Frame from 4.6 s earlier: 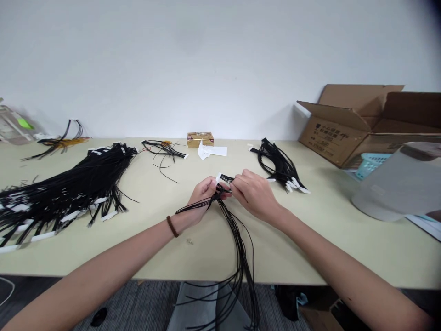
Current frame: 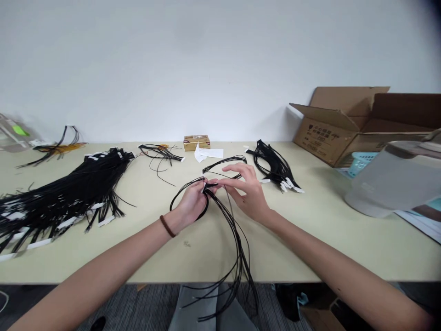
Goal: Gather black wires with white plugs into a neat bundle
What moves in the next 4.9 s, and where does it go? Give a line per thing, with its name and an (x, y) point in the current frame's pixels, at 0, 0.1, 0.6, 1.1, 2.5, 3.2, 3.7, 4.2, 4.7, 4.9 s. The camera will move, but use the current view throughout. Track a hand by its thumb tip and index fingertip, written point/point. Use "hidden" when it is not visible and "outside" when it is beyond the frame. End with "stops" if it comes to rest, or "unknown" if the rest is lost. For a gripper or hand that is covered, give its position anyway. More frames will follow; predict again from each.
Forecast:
black wire bundle with white plug: (209, 191) (207, 190) (205, 192) (212, 195) (211, 194) (214, 195) (215, 197) stops
left hand: (209, 181)/(209, 181) (208, 181)/(207, 181) (206, 183)/(207, 181) (213, 181)/(216, 184) (213, 181)/(216, 184) (214, 181)/(223, 186) (218, 183)/(227, 187) stops
right hand: (228, 183)/(217, 183) (234, 177)/(224, 178) (269, 151)/(261, 150) (226, 185)/(224, 186) (228, 186)/(219, 186) (229, 182)/(227, 184) (227, 185)/(228, 190) stops

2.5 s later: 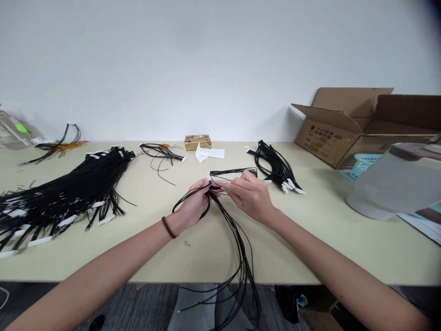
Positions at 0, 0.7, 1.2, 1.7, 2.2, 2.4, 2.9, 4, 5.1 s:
left hand: (214, 182)/(217, 185) (216, 182)/(224, 186) (219, 184)/(228, 188) (219, 186)/(227, 190) (219, 186)/(228, 190) (219, 186)/(228, 191) (218, 183)/(225, 189) (216, 186)/(219, 188) (217, 189)/(218, 188)
right hand: (229, 187)/(220, 187) (231, 183)/(228, 185) (228, 186)/(230, 191) (228, 187)/(229, 193) (228, 186)/(229, 192) (228, 186)/(229, 192) (228, 184)/(229, 185) (240, 177)/(231, 171) (220, 200)/(218, 200)

